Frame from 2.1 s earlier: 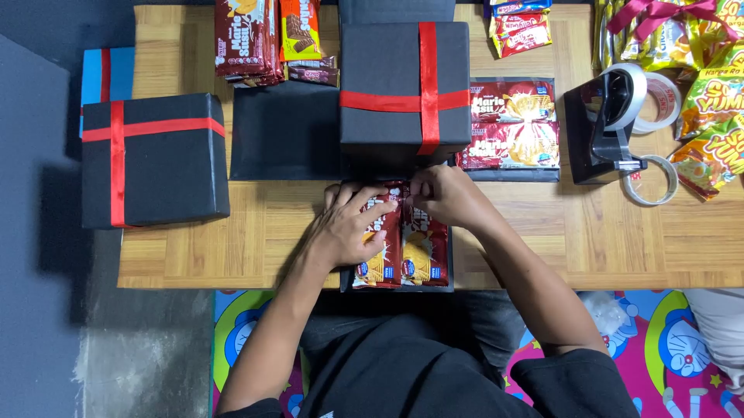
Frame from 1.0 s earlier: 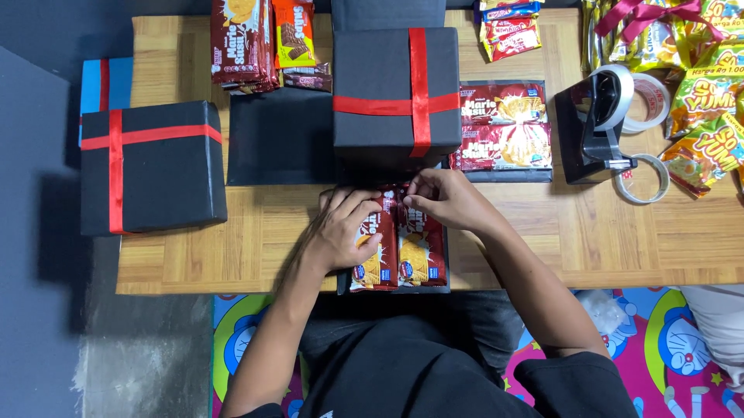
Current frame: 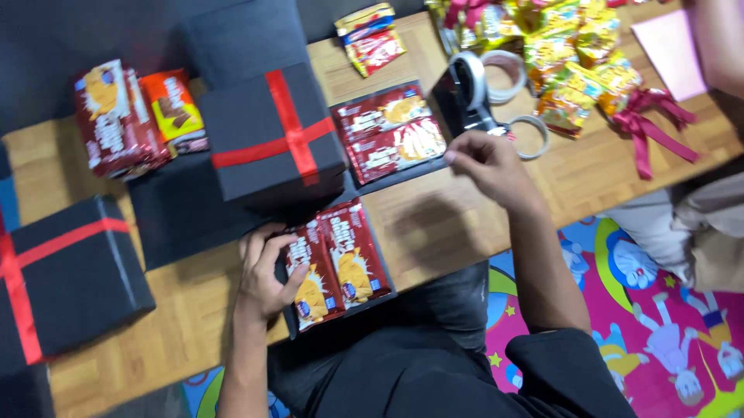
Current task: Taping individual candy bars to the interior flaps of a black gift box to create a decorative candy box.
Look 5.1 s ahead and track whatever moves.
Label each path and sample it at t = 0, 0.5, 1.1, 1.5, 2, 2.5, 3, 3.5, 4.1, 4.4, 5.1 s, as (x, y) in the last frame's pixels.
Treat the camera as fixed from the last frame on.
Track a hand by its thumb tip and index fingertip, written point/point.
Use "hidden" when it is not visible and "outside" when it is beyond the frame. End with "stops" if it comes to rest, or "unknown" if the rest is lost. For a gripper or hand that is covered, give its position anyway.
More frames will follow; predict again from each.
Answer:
strip of clear tape: hidden hidden (490, 116) (496, 131) (502, 138) (497, 143) (495, 143) (490, 148) (411, 214) (330, 248) (317, 252)
left hand: (308, 267)/(297, 240) (307, 266)/(295, 239) (246, 248)/(239, 245) (246, 248)/(242, 246) (247, 250)/(242, 246) (247, 250)/(239, 249) (249, 251)/(242, 250) (250, 249)/(245, 249) (268, 257)/(275, 251) (301, 267)/(308, 261) (312, 263)/(313, 266)
right hand: (447, 160)/(449, 159) (494, 115)/(490, 124) (499, 115)/(499, 108) (504, 130)/(507, 120) (503, 152)/(506, 140) (491, 150)/(494, 144) (490, 148)/(492, 143) (488, 155)/(489, 149) (415, 217)/(410, 212) (348, 256)/(344, 252) (334, 258)/(321, 242)

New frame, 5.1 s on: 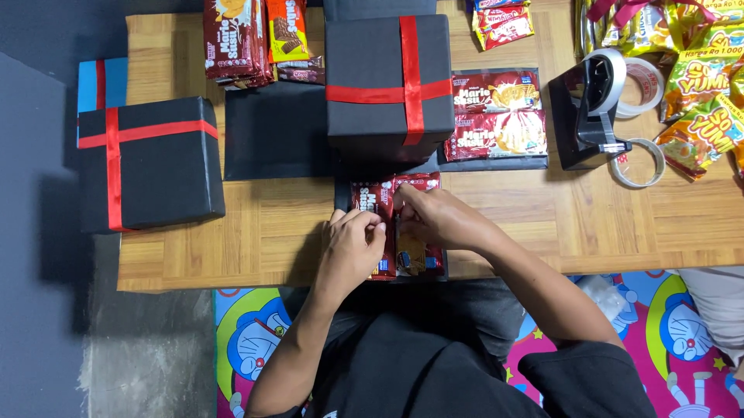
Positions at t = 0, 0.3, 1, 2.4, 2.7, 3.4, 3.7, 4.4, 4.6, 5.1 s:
strip of clear tape: hidden hidden hidden hidden hidden hidden hidden (613, 146) (612, 156) (613, 164)
left hand: (383, 227)/(381, 230) (383, 229)/(379, 231) (382, 229)/(379, 230) (371, 229)/(366, 222) (370, 262)/(370, 219) (360, 260)/(348, 216) (352, 253)/(328, 206) (347, 253)/(332, 211) (347, 253)/(332, 211) (347, 253)/(336, 216)
right hand: (404, 229)/(398, 209) (404, 228)/(397, 209) (403, 225)/(395, 208) (423, 225)/(418, 205) (434, 255)/(435, 212) (521, 192)/(524, 178) (624, 150)/(624, 146) (622, 149)/(626, 136) (623, 161)/(638, 143) (614, 175)/(619, 169)

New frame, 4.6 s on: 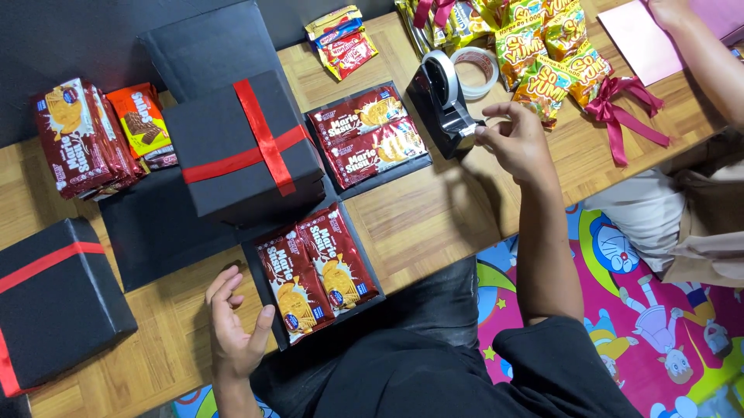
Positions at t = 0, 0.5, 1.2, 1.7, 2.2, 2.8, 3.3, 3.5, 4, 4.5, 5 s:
strip of clear tape: (471, 130) (476, 136) (474, 140) (465, 166) (371, 232) (304, 285) (304, 283) (305, 284) (310, 287) stops
left hand: (270, 309)/(241, 275) (270, 309)/(247, 278) (270, 310)/(251, 281) (262, 310)/(249, 280) (253, 286)/(254, 279) (311, 301)/(303, 295) (299, 295)/(297, 300) (305, 294)/(302, 299) stops
right hand: (479, 132)/(486, 113) (480, 145)/(483, 138) (473, 145)/(474, 144) (469, 165)/(469, 160) (376, 232)/(373, 229) (318, 289)/(313, 290) (321, 287)/(315, 279) (322, 292)/(310, 277) (326, 291)/(323, 286) (326, 288)/(331, 284) (326, 287)/(333, 284)

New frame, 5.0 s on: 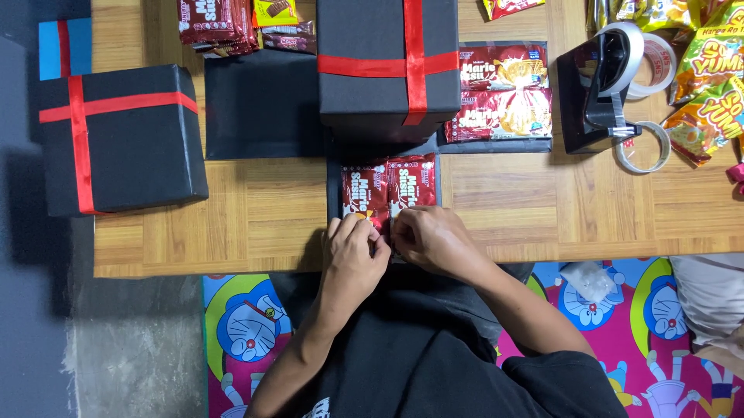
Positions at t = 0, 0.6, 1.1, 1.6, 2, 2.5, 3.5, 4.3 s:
strip of clear tape: hidden hidden hidden hidden hidden hidden (629, 119) (628, 142)
left hand: (380, 240)/(374, 245) (381, 240)/(372, 242) (374, 252)/(375, 235) (374, 255)/(382, 238) (377, 257)/(368, 246) (367, 251)/(361, 233) (364, 253)/(360, 234) (318, 235)/(323, 218)
right hand: (399, 242)/(406, 241) (400, 241)/(404, 219) (414, 240)/(433, 233) (400, 267)/(407, 238) (406, 255)/(415, 241) (488, 201)/(485, 206) (657, 122)/(660, 113) (633, 160)/(640, 146)

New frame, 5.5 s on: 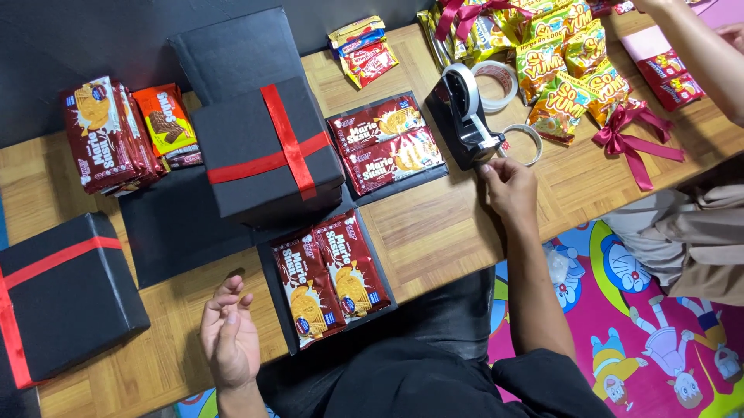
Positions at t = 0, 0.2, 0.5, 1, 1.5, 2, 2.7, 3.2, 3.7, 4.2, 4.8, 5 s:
strip of clear tape: (484, 164) (478, 174) (438, 197) (289, 248) (268, 252) stops
left hand: (240, 316)/(236, 300) (241, 314)/(239, 296) (257, 286)/(260, 278) (276, 262)/(268, 260) (260, 257)/(259, 263) (255, 260)/(255, 263) (254, 261)/(254, 263) (258, 260)/(256, 261) (255, 259)/(253, 262) (254, 262)/(249, 264) (254, 277)/(258, 265) (251, 277)/(257, 261)
right hand: (486, 168)/(484, 172) (480, 176)/(477, 177) (442, 197)/(439, 199) (304, 249)/(300, 244) (288, 251)/(280, 241) (300, 254)/(292, 248) (303, 263)/(286, 246) (302, 266)/(285, 251) (302, 265)/(292, 249) (302, 267)/(293, 250) (303, 266)/(289, 248) (335, 331)/(306, 279)

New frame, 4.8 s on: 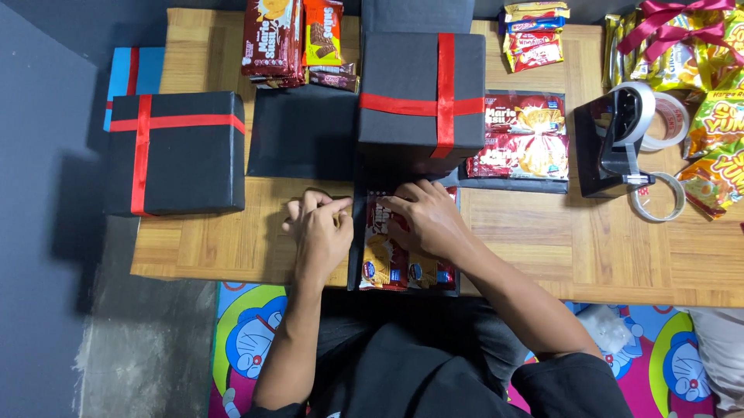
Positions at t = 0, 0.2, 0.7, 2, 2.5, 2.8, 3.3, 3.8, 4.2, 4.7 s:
strip of clear tape: hidden hidden hidden hidden hidden hidden hidden hidden (640, 162) (634, 178)
left hand: (345, 216)/(351, 206) (343, 214)/(352, 203) (340, 213)/(351, 203) (332, 200)/(338, 210) (332, 199)/(334, 190) (334, 201)/(335, 195) (336, 203)/(338, 196) stops
right hand: (393, 226)/(387, 204) (395, 299)/(391, 240) (403, 291)/(389, 255) (401, 293)/(391, 258) (398, 300)/(393, 262) (463, 246)/(465, 231) (652, 168)/(654, 160) (646, 166)/(647, 156) (651, 169)/(661, 158) (648, 174)/(660, 173)

